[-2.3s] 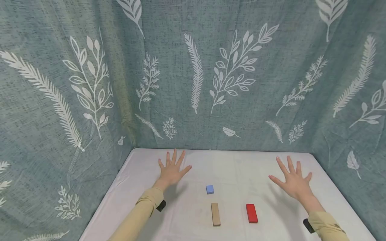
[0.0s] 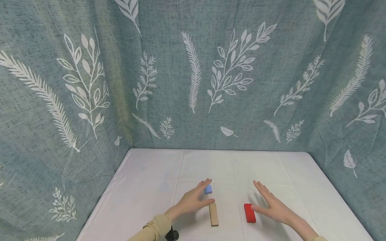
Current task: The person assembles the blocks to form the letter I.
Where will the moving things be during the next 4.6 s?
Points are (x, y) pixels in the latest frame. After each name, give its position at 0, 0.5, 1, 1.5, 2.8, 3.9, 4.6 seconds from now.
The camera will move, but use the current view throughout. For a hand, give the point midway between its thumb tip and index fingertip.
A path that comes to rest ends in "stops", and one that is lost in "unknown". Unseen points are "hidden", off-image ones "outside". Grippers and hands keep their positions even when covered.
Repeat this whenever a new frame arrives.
red rectangular block: (250, 213) (250, 213) (250, 213) (250, 213) (250, 212) (249, 201) (242, 206)
left hand: (205, 187) (207, 198) (207, 208) (207, 211) stops
right hand: (243, 190) (241, 195) (239, 202) (238, 208) (241, 210) (240, 199) (234, 203)

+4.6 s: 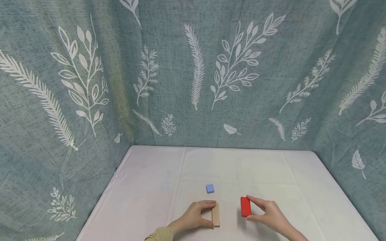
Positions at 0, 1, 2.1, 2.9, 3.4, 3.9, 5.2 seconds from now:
red rectangular block: (245, 207) (239, 221) (237, 228) stops
right hand: (237, 203) (230, 218) (227, 225) (227, 226) (227, 224) (227, 224) (228, 227)

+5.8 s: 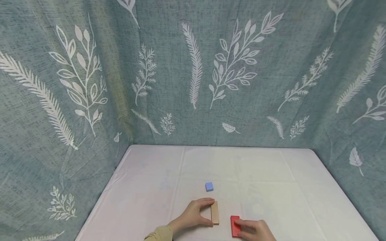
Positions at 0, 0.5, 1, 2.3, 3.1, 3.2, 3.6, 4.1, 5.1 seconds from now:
long natural wood block: (215, 212) (214, 211) (215, 203) (230, 185) (235, 191) (235, 192) (235, 195) (235, 200) (233, 204)
left hand: (207, 210) (206, 207) (206, 199) (221, 182) (225, 187) (226, 189) (225, 192) (225, 197) (224, 202)

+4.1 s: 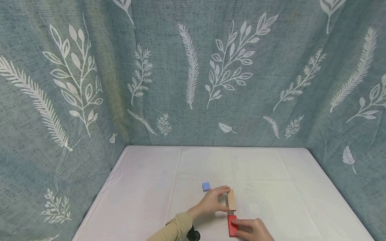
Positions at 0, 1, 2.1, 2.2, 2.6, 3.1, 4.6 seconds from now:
right hand: (224, 223) (223, 223) (224, 223) (224, 223) (224, 223) (223, 223) (221, 214)

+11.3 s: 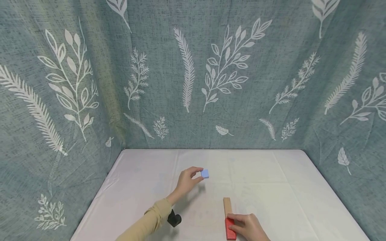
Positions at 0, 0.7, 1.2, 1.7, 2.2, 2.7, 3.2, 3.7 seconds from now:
small blue cube: (205, 173) (214, 166) (221, 166) (224, 171) (225, 178) (225, 180) (225, 182) (226, 186)
left hand: (196, 172) (204, 164) (211, 165) (215, 169) (216, 176) (215, 178) (215, 180) (216, 184)

